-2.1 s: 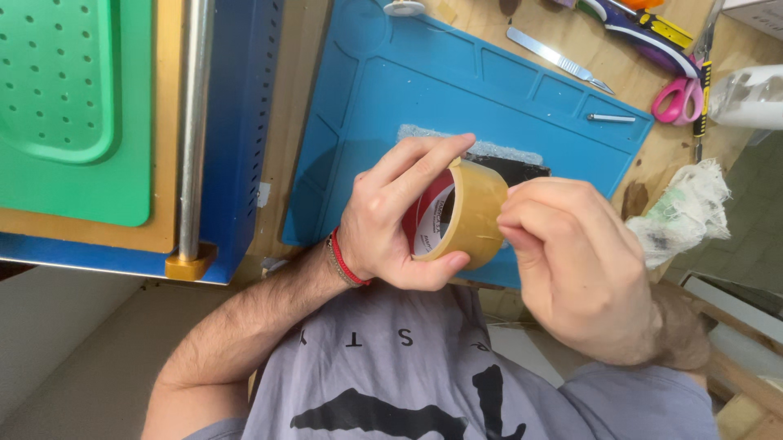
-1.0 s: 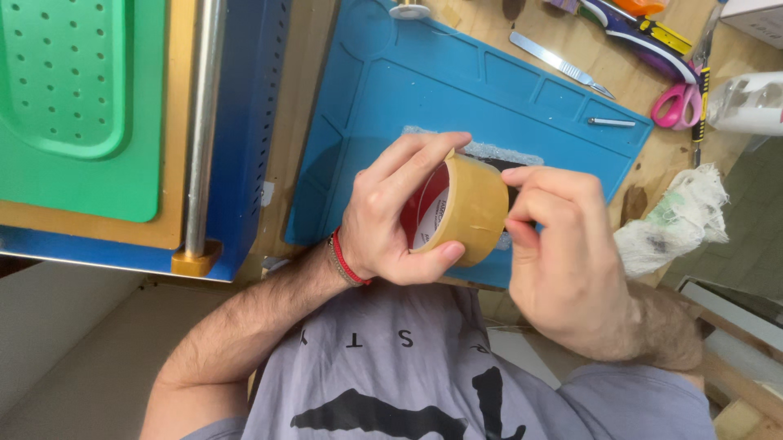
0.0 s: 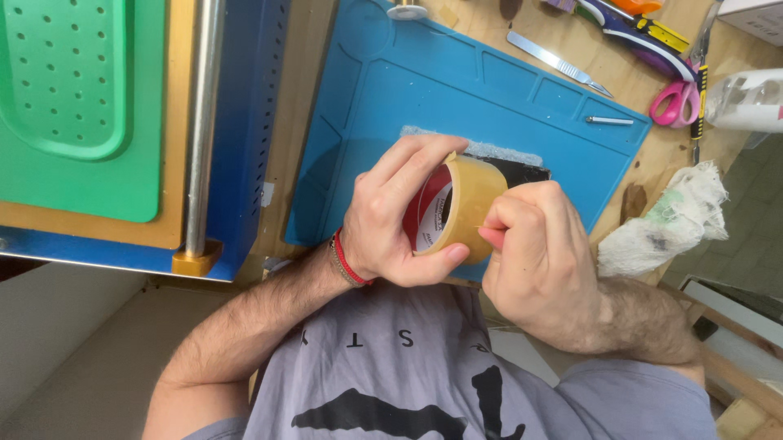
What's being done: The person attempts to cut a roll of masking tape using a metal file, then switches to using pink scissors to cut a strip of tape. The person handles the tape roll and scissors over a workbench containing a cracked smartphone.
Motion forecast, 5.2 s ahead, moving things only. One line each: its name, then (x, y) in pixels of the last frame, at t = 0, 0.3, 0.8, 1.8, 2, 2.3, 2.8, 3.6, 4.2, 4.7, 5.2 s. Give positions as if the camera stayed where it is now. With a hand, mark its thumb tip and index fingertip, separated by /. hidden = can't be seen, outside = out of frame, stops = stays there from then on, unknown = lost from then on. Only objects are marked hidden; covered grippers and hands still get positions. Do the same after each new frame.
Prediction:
roll of tan tape: (456, 209) (449, 203) (450, 205) (444, 201) (449, 202) (452, 203) (455, 206) (455, 206) (459, 211) (466, 258) (524, 217)
left hand: (469, 245)/(460, 147) (451, 238)/(448, 141) (467, 247)/(443, 140) (457, 241)/(439, 138) (465, 241)/(441, 140) (471, 241)/(444, 139) (468, 250)/(449, 143) (466, 250)/(448, 145) (473, 252)/(457, 148) (437, 303)/(461, 137) (468, 260)/(480, 159)
right hand: (528, 215)/(501, 225) (523, 204)/(522, 201) (503, 206)/(494, 220) (470, 229)/(476, 201) (482, 208)/(481, 211) (510, 197)/(495, 210) (512, 228)/(515, 210) (515, 207)/(489, 204) (495, 206)/(503, 211) (509, 307)/(478, 198) (521, 264)/(585, 217)

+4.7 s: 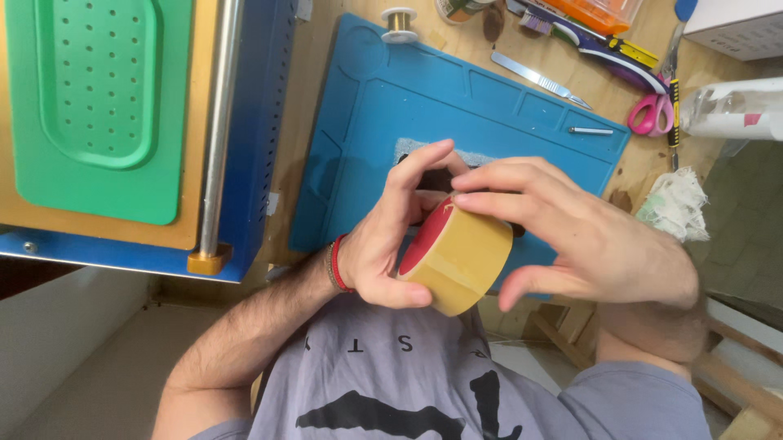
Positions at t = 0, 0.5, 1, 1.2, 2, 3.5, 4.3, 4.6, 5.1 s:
roll of tan tape: (455, 254) (509, 217) (531, 267) (524, 291) (509, 296) (539, 262) (535, 272) (533, 275) (544, 255)
left hand: (429, 295)/(449, 145) (455, 253)/(465, 163) (506, 281)/(508, 272) (500, 290)/(504, 289) (474, 287)/(481, 282) (460, 242)/(461, 248) (471, 254)/(447, 251) (467, 258)/(461, 262) (440, 235)/(433, 239)
right hand: (497, 301)/(465, 199) (509, 262)/(564, 216) (480, 284)/(541, 311) (473, 306)/(531, 331) (456, 311)/(500, 328) (495, 284)/(524, 254) (480, 293)/(514, 261) (480, 298)/(508, 260) (495, 275)/(517, 221)

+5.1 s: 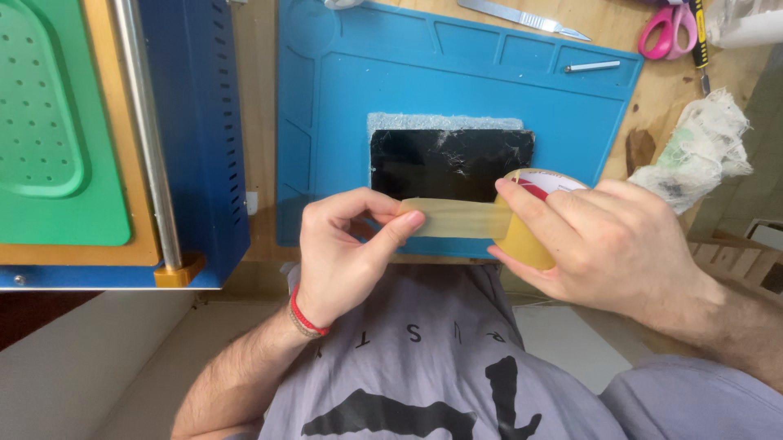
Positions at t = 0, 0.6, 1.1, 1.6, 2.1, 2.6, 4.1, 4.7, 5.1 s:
roll of tan tape: (538, 219) (567, 203) (579, 207) (579, 214) (592, 240) (602, 208) (490, 180) (486, 177) (483, 180)
left hand: (419, 212)/(413, 218) (375, 190)/(368, 200) (385, 193)/(383, 195) (398, 200)/(398, 190) (399, 199)/(396, 170) (512, 273)/(510, 128) (499, 250)/(468, 100) (496, 256)/(465, 98) (493, 220)/(439, 115)
right hand: (490, 246)/(506, 185) (522, 234)/(540, 175) (587, 264)/(604, 177) (589, 275)/(624, 199) (670, 265)/(627, 183) (617, 188)/(523, 160) (619, 163)/(600, 161) (525, 235)/(542, 223) (548, 212)/(550, 222)

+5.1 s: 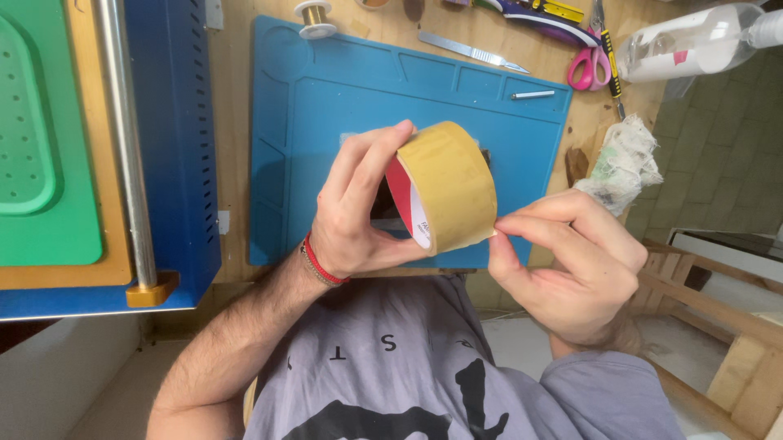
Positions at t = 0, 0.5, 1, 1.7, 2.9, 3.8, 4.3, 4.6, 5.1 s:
roll of tan tape: (443, 188) (451, 191) (449, 200) (439, 195) (445, 198) (442, 196) (431, 194) (417, 191) (410, 190)
left hand: (454, 225)/(402, 131) (459, 232)/(413, 139) (464, 261)/(416, 139) (464, 244)/(402, 140) (469, 256)/(412, 142) (467, 245)/(407, 142) (458, 248)/(412, 138) (458, 254)/(413, 133) (456, 245)/(399, 143)
right hand: (500, 215)/(502, 223) (523, 211)/(529, 222) (485, 244)/(493, 231) (483, 232)/(480, 246) (488, 247)/(484, 251) (487, 234)/(486, 248) (484, 242)/(467, 238) (449, 244)/(436, 230) (440, 228)/(439, 242)

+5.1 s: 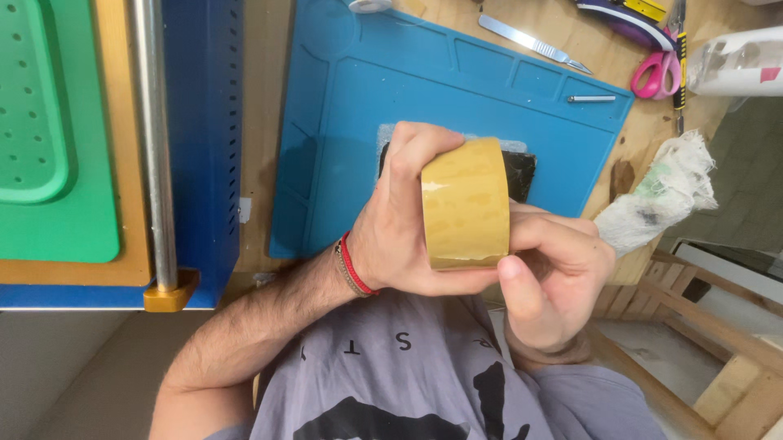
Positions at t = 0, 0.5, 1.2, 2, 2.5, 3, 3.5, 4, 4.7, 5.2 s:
roll of tan tape: (465, 204) (465, 205) (467, 201) (486, 208) (483, 211) (486, 212) (499, 222) (496, 218) (459, 191) (451, 195)
left hand: (507, 268)/(459, 149) (506, 270)/(454, 149) (509, 262)/(453, 145) (515, 260)/(475, 155) (514, 271)/(476, 154) (516, 272)/(481, 158) (517, 275)/(497, 169) (517, 282)/(517, 166) (500, 252)/(468, 152) (501, 247)/(460, 164)
right hand: (502, 256)/(490, 264) (516, 265)/(482, 246) (526, 227)/(521, 220) (549, 232)/(536, 239) (581, 241)/(587, 233) (530, 233)/(525, 237) (568, 236)/(560, 233) (558, 219)/(548, 220) (510, 229)/(505, 232) (500, 231)/(502, 235)

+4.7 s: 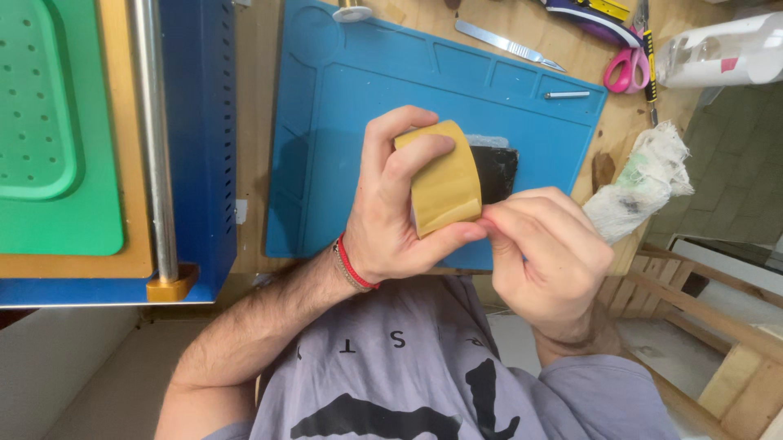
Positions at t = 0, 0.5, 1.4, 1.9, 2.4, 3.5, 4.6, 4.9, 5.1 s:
roll of tan tape: (440, 180) (434, 184) (446, 189) (459, 196) (460, 199) (492, 246) (541, 261) (561, 287) (568, 283)
left hand: (481, 233)/(446, 142) (482, 231)/(440, 154) (485, 246)/(451, 157) (484, 287)/(465, 165) (486, 290)/(468, 166) (502, 299)/(507, 190) (533, 302)/(578, 223) (553, 323)/(575, 250) (568, 311)/(572, 240)
right hand: (489, 214)/(486, 217) (482, 216)/(484, 220) (524, 213)/(519, 218) (535, 232)/(523, 221) (489, 240)/(516, 226) (628, 209)/(644, 199) outside outside (757, 167)/(778, 158)

